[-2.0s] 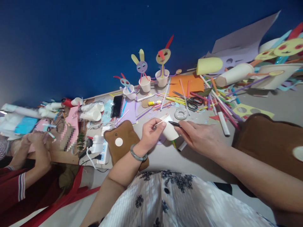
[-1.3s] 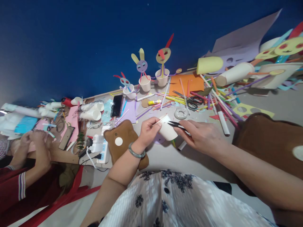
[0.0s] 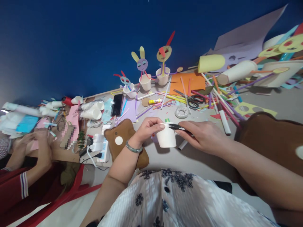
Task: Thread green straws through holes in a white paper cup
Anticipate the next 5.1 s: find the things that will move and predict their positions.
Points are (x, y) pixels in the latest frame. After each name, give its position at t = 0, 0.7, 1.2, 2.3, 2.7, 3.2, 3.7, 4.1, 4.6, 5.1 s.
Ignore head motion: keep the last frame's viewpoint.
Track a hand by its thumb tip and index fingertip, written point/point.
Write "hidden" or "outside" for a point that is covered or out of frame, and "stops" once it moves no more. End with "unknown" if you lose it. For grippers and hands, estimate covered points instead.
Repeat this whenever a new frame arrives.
white paper cup: (166, 136) (166, 139) (166, 141) (168, 141) (169, 140) (169, 139) (168, 134) (169, 135) (167, 124) (150, 116)
small black thread snips: (178, 127) (177, 131) (176, 131) (178, 131) (179, 131) (178, 130) (190, 116) (181, 124) (183, 127) (194, 93)
left hand: (166, 126)/(162, 129) (166, 128)/(162, 133) (166, 129)/(163, 133) (168, 130)/(165, 133) (169, 129)/(165, 133) (168, 129)/(165, 132) (165, 124)/(163, 128) (171, 128)/(168, 129) (175, 135)/(169, 115) (152, 110)/(151, 107)
right hand: (178, 131)/(179, 129) (179, 134)/(180, 134) (179, 136)/(179, 135) (178, 135)/(183, 138) (178, 135)/(185, 138) (177, 134)/(183, 137) (182, 119)/(187, 123) (172, 130)/(174, 123) (175, 131)/(174, 128) (191, 93)/(194, 99)

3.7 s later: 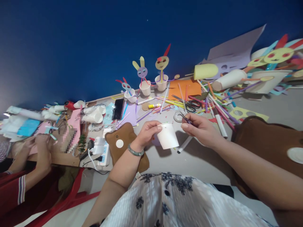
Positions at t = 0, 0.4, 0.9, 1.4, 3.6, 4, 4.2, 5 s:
white paper cup: (167, 136) (168, 138) (166, 128) (150, 119) (146, 117) (148, 118) (151, 119) (160, 124)
small black thread snips: (187, 119) (179, 127) (180, 130) (191, 99) hidden (206, 138) (201, 136) (187, 129)
pale lavender bendy straw: (181, 95) (181, 95) (181, 95) (181, 95) hidden (190, 139) (186, 135) (199, 142)
left hand: (164, 127)/(162, 131) (170, 131)/(167, 132) (174, 137)/(167, 119) (151, 114)/(150, 111) (141, 114)/(140, 107) (143, 114)/(143, 112) (148, 116)/(146, 116) (159, 125)/(161, 120)
right hand: (180, 122)/(185, 126) (170, 133)/(172, 126) (173, 133)/(173, 131) (188, 98)/(191, 104) unknown

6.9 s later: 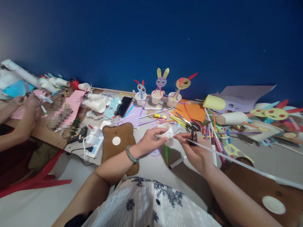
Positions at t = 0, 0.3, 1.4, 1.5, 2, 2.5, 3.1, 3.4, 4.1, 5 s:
white paper cup: (167, 134) (167, 134) (165, 126) (166, 126) (171, 137) (171, 131) (170, 125) (175, 129) (167, 145) (163, 147)
small black thread snips: (193, 137) (195, 135) (191, 131) (190, 130) (195, 136) (185, 139) (175, 142) (181, 139) (187, 137) (181, 146)
pale lavender bendy straw: (217, 153) (217, 150) (187, 116) (187, 114) stops
left hand: (170, 139)/(171, 133) (170, 138)/(171, 133) (164, 130)/(162, 128) (164, 129)/(161, 129) (170, 137)/(168, 138) (167, 134)/(162, 127) (168, 135)/(167, 135) (167, 134)/(162, 127) (168, 139)/(164, 140) (167, 142)/(162, 142)
right hand: (177, 135)/(176, 136) (179, 133)/(177, 135) (182, 133)/(191, 136) (181, 134)/(190, 136) (183, 136)/(183, 129) unknown

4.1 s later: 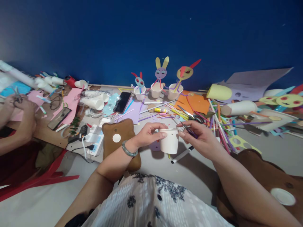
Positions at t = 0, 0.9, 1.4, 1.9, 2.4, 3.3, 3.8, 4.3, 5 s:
white paper cup: (169, 141) (164, 143) (162, 147) (162, 148) (164, 147) (174, 138) (174, 139) (174, 138) (175, 131)
small black thread snips: (190, 131) (183, 141) (180, 145) (179, 147) (181, 146) (184, 136) stops
left hand: (169, 135)/(165, 135) (168, 138)/(163, 137) (168, 142)/(165, 142) (168, 145)/(166, 145) (169, 143)/(165, 142) (171, 133)/(167, 132) (171, 133)/(167, 132) (170, 132)/(166, 131) (169, 129)/(166, 128)

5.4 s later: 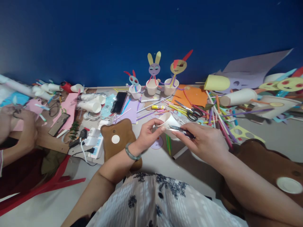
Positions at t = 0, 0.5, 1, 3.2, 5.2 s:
white paper cup: (171, 126) (171, 126) (167, 129) (162, 125) (163, 120)
small black thread snips: (181, 131) (180, 129) hidden hidden (179, 153)
pale lavender bendy straw: (187, 98) (187, 98) (187, 98) hidden (206, 167)
left hand: (165, 127)/(163, 126) (165, 128)/(163, 126) (162, 124)/(160, 124) (166, 128)/(157, 127) (162, 128)/(149, 107)

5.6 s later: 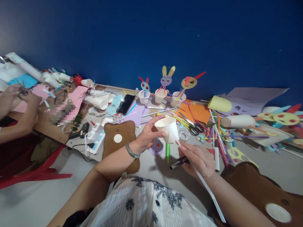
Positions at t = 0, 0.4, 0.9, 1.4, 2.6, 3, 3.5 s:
white paper cup: (168, 129) (164, 127) (165, 127) (166, 128) (159, 122) (163, 125) (163, 125)
small black thread snips: (180, 161) (178, 161) (172, 157) (171, 157) (184, 135) (174, 141) (174, 142)
pale lavender bendy straw: (200, 177) (197, 176) (189, 173) (187, 172) (169, 152) (168, 155) (170, 155)
left hand: (168, 134)/(165, 117) (169, 135)/(164, 118) (171, 138)/(164, 118) (172, 138)/(166, 119) (167, 132)/(158, 113) (167, 134)/(160, 116) (165, 134)/(161, 116)
right hand: (179, 154)/(180, 146) (180, 153)/(175, 146) (177, 152)/(172, 147) (175, 151)/(171, 146) (175, 135)/(171, 135) (165, 142)/(163, 145) (164, 143)/(165, 149)

